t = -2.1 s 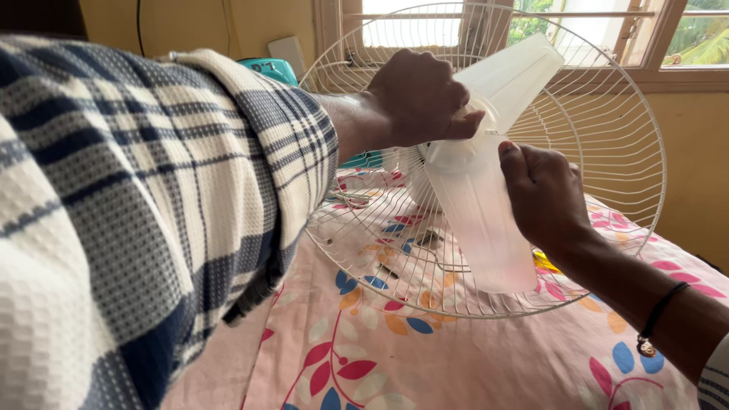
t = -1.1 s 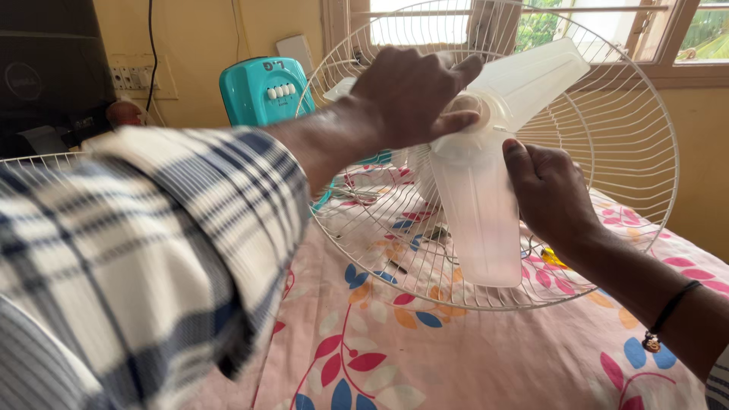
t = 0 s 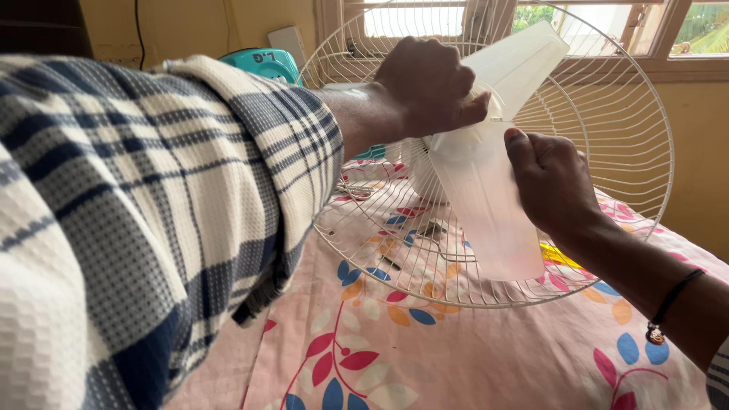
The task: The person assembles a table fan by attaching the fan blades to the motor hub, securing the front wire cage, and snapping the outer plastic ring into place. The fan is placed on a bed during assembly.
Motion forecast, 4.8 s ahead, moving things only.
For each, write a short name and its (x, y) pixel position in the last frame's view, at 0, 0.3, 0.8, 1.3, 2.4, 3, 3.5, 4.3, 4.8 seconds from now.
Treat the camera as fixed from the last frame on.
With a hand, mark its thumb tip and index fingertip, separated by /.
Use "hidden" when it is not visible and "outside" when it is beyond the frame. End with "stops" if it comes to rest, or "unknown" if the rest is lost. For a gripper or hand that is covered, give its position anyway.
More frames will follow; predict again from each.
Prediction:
white round blade cap: (483, 102) (489, 103) (492, 102) (476, 105) (452, 98) stops
translucent three-blade fan propeller: (472, 132) (475, 135) (481, 132) (477, 138) (455, 125) stops
teal table fan body with rear cage: (408, 153) (408, 153) (408, 153) (408, 153) (408, 153) (392, 139) (395, 138) (389, 134) (384, 134)
left hand: (485, 98)/(445, 96) (487, 95)/(445, 106) (488, 87)/(447, 113) (492, 107)/(436, 119) (304, 165)/(312, 200) (337, 193)/(351, 209) (318, 207)/(353, 208) (331, 186)/(361, 195) (343, 193)/(345, 201)
right hand: (513, 130)/(521, 182) (517, 130)/(525, 180) (520, 130)/(529, 180) (503, 145)/(504, 197) (534, 198)/(540, 205) (578, 225)/(660, 176) (609, 219)/(642, 182) (571, 197)/(638, 166) (472, 198)/(502, 148)

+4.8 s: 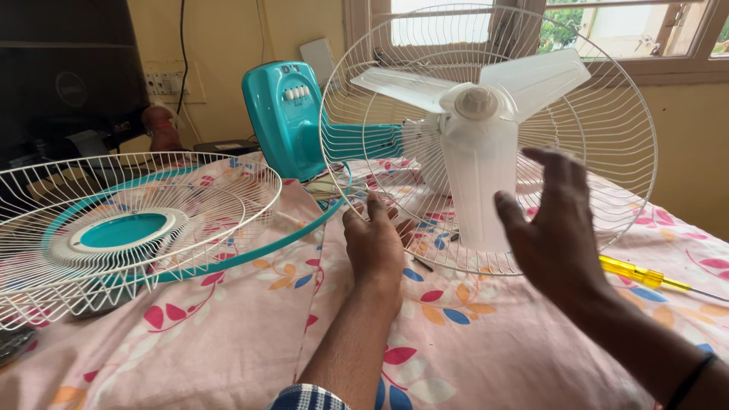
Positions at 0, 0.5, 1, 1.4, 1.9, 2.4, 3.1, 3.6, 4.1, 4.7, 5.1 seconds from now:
front wire cage with teal badge: (122, 230) (122, 230) (122, 230) (85, 239) (117, 209) (218, 100) (427, 64) (414, 64) (338, 69) (314, 61) (316, 1)
left hand: (371, 196)/(371, 204) (318, 215)/(302, 206) (229, 259)/(230, 243) (157, 313)/(164, 304) (128, 302)/(148, 303) (220, 286)/(238, 281) (399, 230)/(301, 159) (257, 151)/(262, 151) (145, 188)/(180, 184) (82, 119)/(147, 135) outside
right hand: (499, 200)/(529, 151) (387, 243)/(394, 192) (305, 294)/(300, 237) (268, 329)/(248, 241) (291, 295)/(288, 215) (421, 93)/(354, 126) (612, 165)/(594, 131) (597, 142)/(568, 129) (452, 272)/(478, 166) (426, 203)/(413, 146) (448, 136)/(447, 115)

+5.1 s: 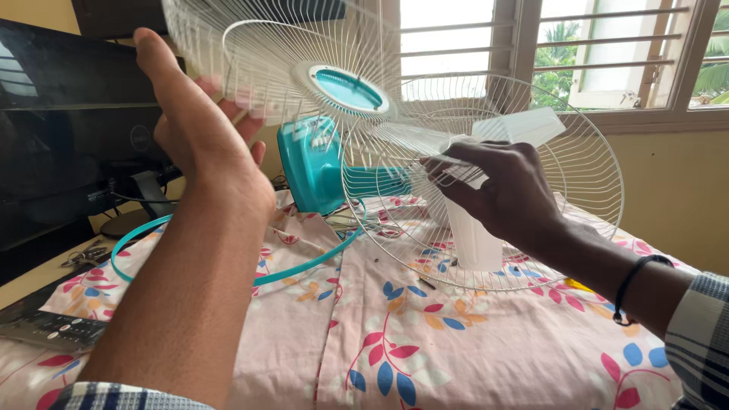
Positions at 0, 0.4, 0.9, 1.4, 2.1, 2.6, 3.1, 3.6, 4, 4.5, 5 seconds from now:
front wire cage with teal badge: (346, 88) (310, 95) (332, 130) (346, 132) (415, 72) (468, 106) (486, 125) (480, 134) (480, 136) (479, 138) (467, 137)
left hand: (157, 50)/(223, 80) (323, 128)/(342, 147) (335, 151)/(383, 135) (342, 167)/(384, 150) (366, 177)/(400, 199) (349, 171)/(353, 209) (366, 180)/(345, 212) (368, 183)/(347, 210) (371, 182)/(350, 205) (371, 180)/(347, 203) (358, 176)/(341, 202)
right hand: (437, 178)/(437, 165) (436, 136)/(435, 135) (431, 226)/(421, 156) (435, 201)/(432, 203) (664, 69)/(612, 131) (701, 147)/(633, 174) (631, 167)/(672, 186) (612, 169)/(621, 193) (610, 173)/(615, 200) (600, 169)/(620, 188) (583, 176)/(630, 203)

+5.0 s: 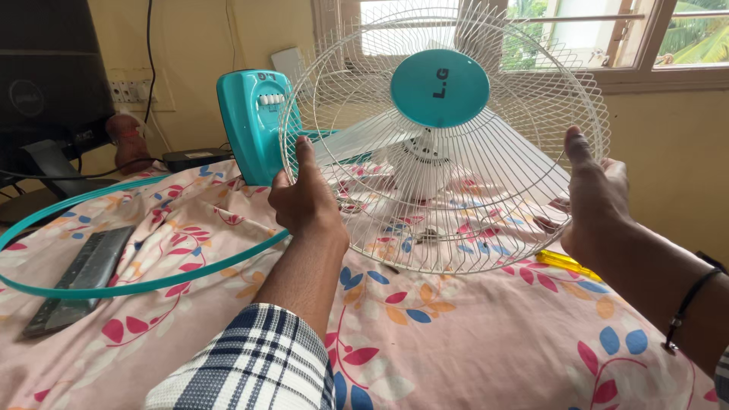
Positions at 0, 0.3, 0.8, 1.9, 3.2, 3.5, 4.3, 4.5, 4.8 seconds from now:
front wire cage with teal badge: (440, 88) (439, 88) (453, 93) (453, 88) (444, 89) (442, 91) (453, 92) stops
left hand: (303, 138)/(286, 173) (303, 139)/(288, 170) (307, 142)/(288, 167) (326, 132)/(285, 152) (335, 138)/(285, 166) (333, 137)/(285, 165) (338, 134)/(289, 165) (334, 135)/(284, 169) (342, 130)/(279, 165)
right hand: (574, 136)/(617, 168) (574, 132)/(604, 166) (561, 139)/(642, 108) (562, 144)/(623, 138) (560, 140)/(617, 129) (558, 140)/(618, 127) (562, 132)/(629, 129) (571, 132)/(617, 128) (568, 136)/(618, 130)

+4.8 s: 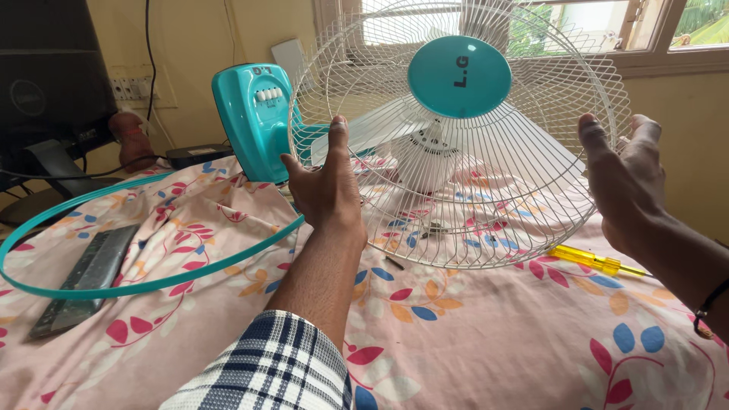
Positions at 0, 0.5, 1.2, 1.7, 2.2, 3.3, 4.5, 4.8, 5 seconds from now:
front wire cage with teal badge: (459, 76) (456, 73) (456, 76) (458, 81) (454, 79) (452, 76) (441, 96) stops
teal plastic rim ring: (154, 285) (154, 285) (154, 285) (154, 285) (154, 285) (154, 285) (154, 285) (154, 285) (153, 301)
left hand: (343, 122)/(280, 160) (337, 125)/(282, 152) (341, 126)/(283, 150) (339, 127)/(283, 151) (337, 126)/(282, 153) (315, 123)/(272, 145) (288, 164)/(272, 177) (278, 250)/(254, 242) (265, 262)/(254, 259)
right hand: (583, 123)/(636, 117) (584, 117)/(636, 106) (589, 120)/(630, 115) (596, 117)/(613, 151) (585, 109)/(585, 141) (596, 120)/(604, 151) (424, 199)/(442, 120) stops

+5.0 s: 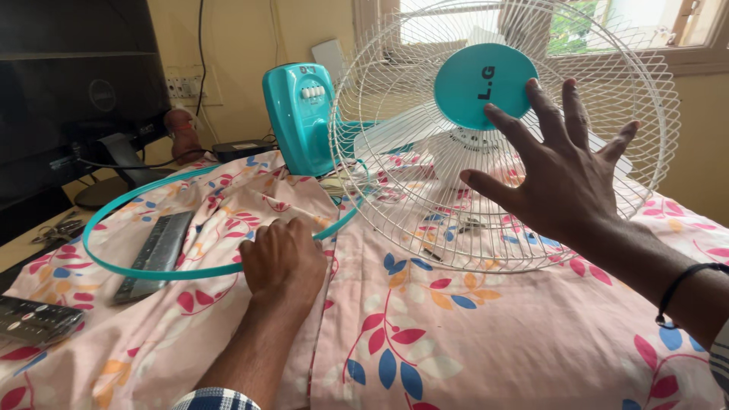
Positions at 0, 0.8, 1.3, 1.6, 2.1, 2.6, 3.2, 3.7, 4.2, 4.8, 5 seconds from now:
teal plastic rim ring: (211, 272) (134, 289) (162, 307) (178, 302) (177, 314) (176, 344) (180, 339) (182, 338) (200, 304) (263, 270) (355, 213)
left hand: (310, 243)/(300, 240) (246, 246)/(230, 248) (281, 261)/(260, 228) (346, 224)/(327, 221) (327, 211)/(312, 227) (341, 238)/(319, 227) (336, 226)/(324, 229) (310, 204)/(295, 193) (440, 161)/(418, 176) (461, 192)/(467, 171) (369, 214)/(347, 195)
right hand: (469, 189)/(488, 115) (470, 190)/(493, 116) (468, 189)/(490, 118) (470, 189)/(493, 116) (468, 189)/(490, 119) (469, 189)/(490, 118) (470, 188)/(493, 116) (470, 188)/(493, 117) (486, 164)/(568, 67) (552, 128)/(575, 136) (562, 122)/(590, 123)

